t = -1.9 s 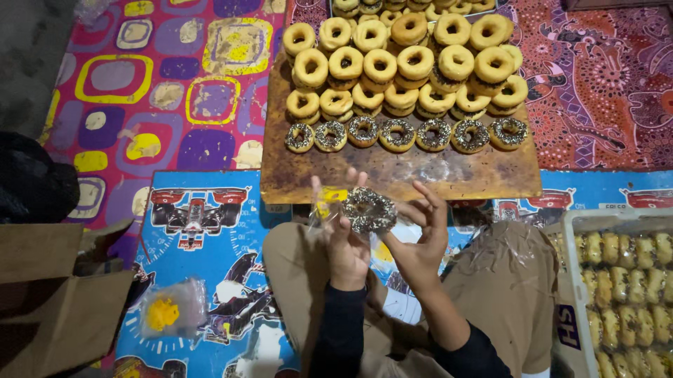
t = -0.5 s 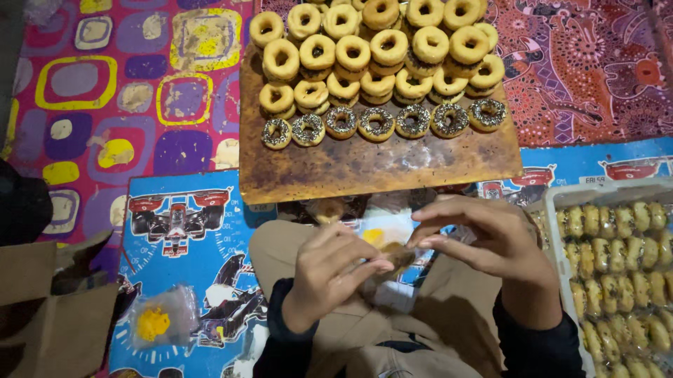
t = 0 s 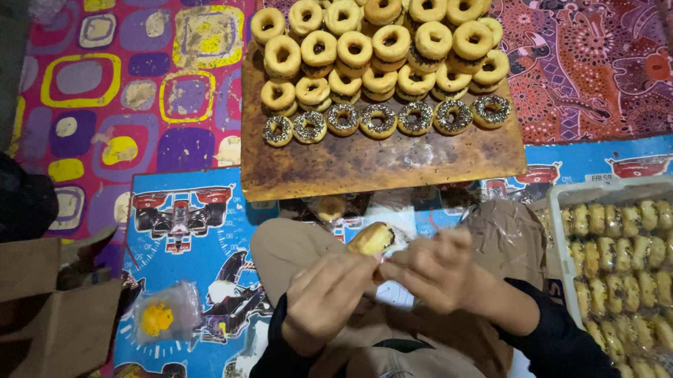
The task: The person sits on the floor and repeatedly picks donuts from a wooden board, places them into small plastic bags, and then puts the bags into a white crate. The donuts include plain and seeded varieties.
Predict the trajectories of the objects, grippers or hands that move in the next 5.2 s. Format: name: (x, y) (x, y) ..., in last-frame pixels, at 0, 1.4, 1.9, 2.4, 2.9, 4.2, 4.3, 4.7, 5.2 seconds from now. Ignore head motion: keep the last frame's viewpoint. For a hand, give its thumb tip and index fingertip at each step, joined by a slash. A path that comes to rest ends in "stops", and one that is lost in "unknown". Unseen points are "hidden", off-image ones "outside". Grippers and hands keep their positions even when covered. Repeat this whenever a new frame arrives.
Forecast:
chocolate sprinkle donut 1: (372, 240) hidden (550, 295) hidden hidden hidden hidden hidden hidden
chocolate sprinkle donut 2: (491, 110) (491, 110) (491, 110) (491, 110) (491, 110) (491, 110) (491, 110) (492, 99) (374, 146)
bagged donut: (329, 208) (338, 221) (556, 286) hidden hidden hidden hidden hidden hidden
small plastic bag with yellow logo 1: (372, 244) hidden (547, 296) hidden hidden hidden hidden hidden hidden
small plastic bag with yellow logo 2: hidden hidden hidden hidden hidden (397, 200) (357, 196) (327, 163) (365, 178)
left hand: (369, 282)/(370, 260) (341, 202)/(336, 189) (455, 288)/(461, 263) (394, 241)/(400, 235) (343, 242)/(327, 225) (367, 198)/(369, 173) (340, 176)/(346, 178) (305, 155)/(315, 143) (349, 175)/(340, 141)
right hand: (405, 254)/(399, 244) (338, 212)/(336, 212) (534, 312)/(558, 282) outside outside (381, 242)/(385, 205) (394, 228)/(392, 190) (486, 127)/(507, 105) (378, 202)/(393, 169)

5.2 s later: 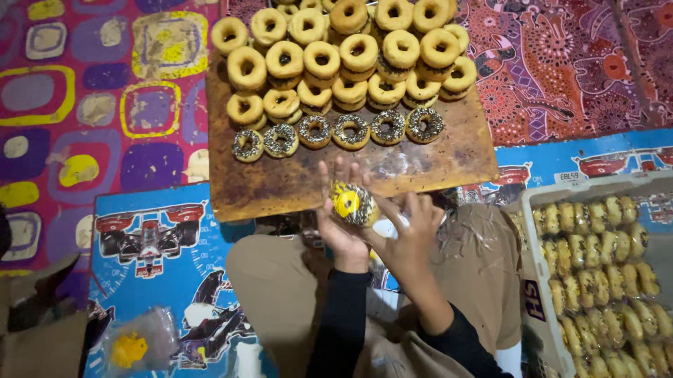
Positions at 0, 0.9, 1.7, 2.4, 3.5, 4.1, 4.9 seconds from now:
chocolate sprinkle donut 2: (354, 205) (387, 260) (297, 257) hidden hidden hidden hidden
chocolate sprinkle donut 3: (425, 125) (425, 125) (425, 125) (425, 125) (429, 127) (325, 201) (375, 248)
small plastic bag with yellow logo 2: (347, 202) (384, 259) (298, 254) hidden hidden hidden hidden
small plastic bag with yellow logo 3: hidden hidden hidden hidden (294, 197) (315, 198) (373, 253)
left hand: (330, 201)/(319, 163) (380, 285)/(374, 281) (276, 241)/(267, 239) (322, 220)/(311, 213) (270, 196)/(287, 184) (307, 202)/(308, 172) (368, 272)/(357, 269)
right hand: (361, 226)/(376, 192) (386, 293)/(384, 274) (320, 230)/(319, 235) (371, 233)/(373, 231) (418, 151)/(442, 119) (337, 230)/(338, 207) (377, 287)/(372, 273)

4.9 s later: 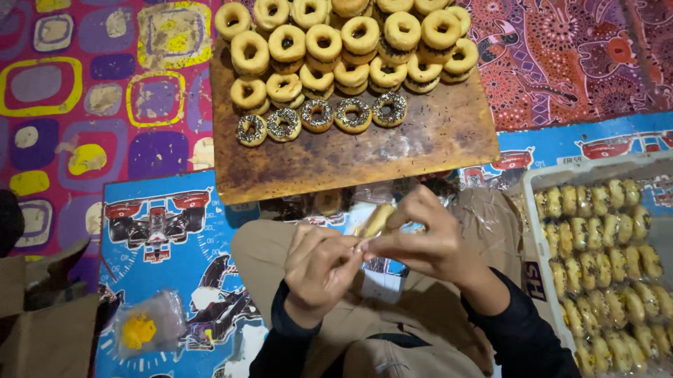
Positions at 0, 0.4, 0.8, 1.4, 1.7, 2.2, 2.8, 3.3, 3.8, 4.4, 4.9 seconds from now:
chocolate sprinkle donut 3: (376, 222) (334, 247) (296, 212) hidden hidden hidden hidden hidden hidden hidden hidden
chocolate sprinkle donut 4: (389, 109) (389, 109) (389, 109) (389, 109) (389, 109) (389, 109) (336, 188) (331, 200) (349, 226) (341, 267) (302, 265)
small plastic bag with yellow logo 3: (374, 225) (334, 250) (298, 216) hidden hidden hidden hidden hidden hidden hidden hidden
small plastic bag with yellow logo 4: hidden hidden hidden hidden (364, 222) (300, 189) (320, 186) (332, 197) (350, 228) (344, 264) (303, 269)
left hand: (370, 243)/(359, 238) (318, 223)/(319, 227) (284, 233)/(281, 234) (321, 207)/(312, 210) (379, 222)/(383, 223) (275, 185)/(283, 177) (287, 183)/(300, 163) (304, 206)/(302, 192) (353, 254)/(345, 249) (316, 216)/(318, 219) (288, 273)/(286, 277)
right hand: (378, 260)/(374, 245) (454, 234)/(450, 214) (325, 227)/(322, 227) (367, 221)/(368, 218) (385, 241)/(380, 231) (381, 154)/(394, 150) (348, 213)/(357, 189) (340, 209)/(337, 193) (364, 258)/(359, 240) (401, 239)/(394, 210) (324, 270)/(330, 274)

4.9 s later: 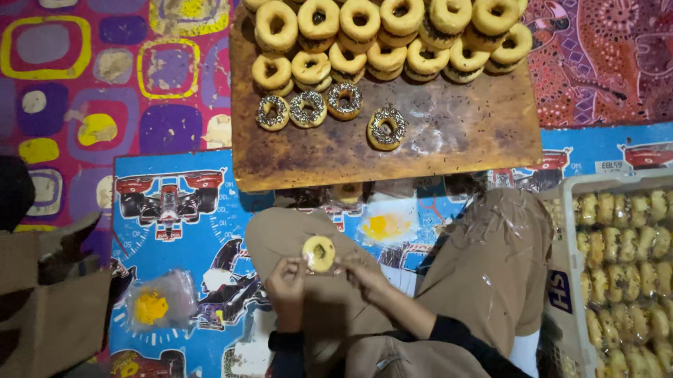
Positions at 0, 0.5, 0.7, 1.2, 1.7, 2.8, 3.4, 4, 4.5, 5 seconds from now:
chocolate sprinkle donut 5: (386, 128) (386, 128) (386, 128) (386, 128) (387, 167) (414, 242) (377, 272) (318, 259) (402, 227) (448, 239)
small plastic bag with yellow logo 5: hidden hidden (384, 216) (327, 190) (302, 170) (408, 234) (374, 265) (318, 260) (401, 227) (446, 239)
left hand: (303, 259)/(301, 263) (343, 201)/(331, 193) (388, 216)/(372, 197) (309, 173)/(322, 168) (272, 168)/(289, 150) (410, 260)/(403, 250) (369, 264)/(364, 266) (301, 262)/(299, 268) (353, 205)/(351, 183) (420, 216)/(449, 223)
right hand: (339, 258)/(345, 262) (386, 218)/(390, 213) (403, 229)/(400, 223) (360, 219)/(371, 190) (388, 181)/(405, 160) (437, 245)/(424, 235) (462, 192)/(471, 185) (335, 259)/(339, 259) (405, 239)/(406, 215) (462, 240)/(465, 218)

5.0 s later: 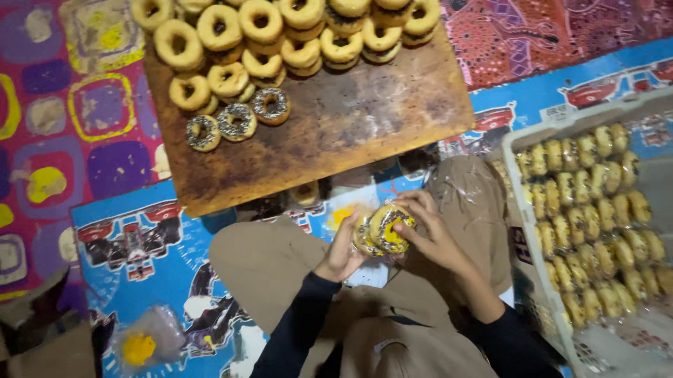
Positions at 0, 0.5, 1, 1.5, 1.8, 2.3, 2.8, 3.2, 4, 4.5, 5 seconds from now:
chocolate sprinkle donut 5: (391, 229) (560, 170) (531, 169) stops
chocolate sprinkle donut 6: (271, 106) (271, 106) (271, 106) (271, 106) (271, 106) (271, 106) (271, 106) (271, 106) (271, 134) (235, 205) (328, 261)
small plastic bag with yellow logo 5: (391, 229) (560, 170) (531, 169) stops
small plastic bag with yellow logo 6: hidden hidden hidden hidden hidden hidden hidden (332, 218) (211, 214) (209, 215) (316, 273)
left hand: (355, 214)/(385, 214) (351, 219)/(330, 191) (341, 222)/(333, 198) (416, 242)/(423, 222) (311, 246)/(324, 236) (298, 250)/(305, 243) (335, 224)/(317, 209) (350, 215)/(353, 209) (180, 218)/(186, 210) (220, 227)/(189, 182) (275, 243)/(289, 234)
right hand: (398, 228)/(397, 207) (567, 165)/(568, 159) (519, 194)/(554, 183) (538, 220)/(609, 177) (540, 231)/(551, 195) (342, 205)/(344, 202) (337, 203)/(341, 200) (365, 234)/(354, 225) (261, 155)/(275, 132) (247, 241)/(233, 194) (317, 257)/(307, 249)

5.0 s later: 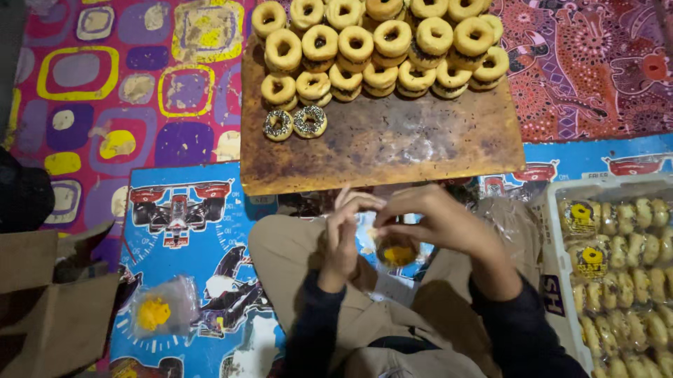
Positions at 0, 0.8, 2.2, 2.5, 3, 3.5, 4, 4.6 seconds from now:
chocolate sprinkle donut 6: (396, 248) (355, 255) (347, 207) stops
chocolate sprinkle donut 7: (309, 122) (309, 122) (309, 122) (309, 122) (325, 156) (308, 191) (389, 254) (354, 244)
small plastic bag with yellow logo 6: (396, 248) (353, 254) (347, 207) stops
small plastic bag with yellow logo 7: hidden hidden (388, 229) (291, 211) (265, 190) (292, 189) (388, 255) (356, 246)
left hand: (361, 216)/(374, 212) (338, 245)/(335, 241) (420, 247)/(423, 236) (258, 201)/(274, 189) (246, 190)/(255, 177) (287, 193)/(282, 161) (344, 219)/(359, 221) (356, 251)/(352, 251)
right hand: (395, 237)/(388, 228) (459, 208)/(465, 194) (399, 253)/(391, 239) (324, 222)/(325, 197) (317, 166)/(332, 138) (314, 212)/(317, 171) (375, 234)/(365, 220) (415, 209)/(412, 199)

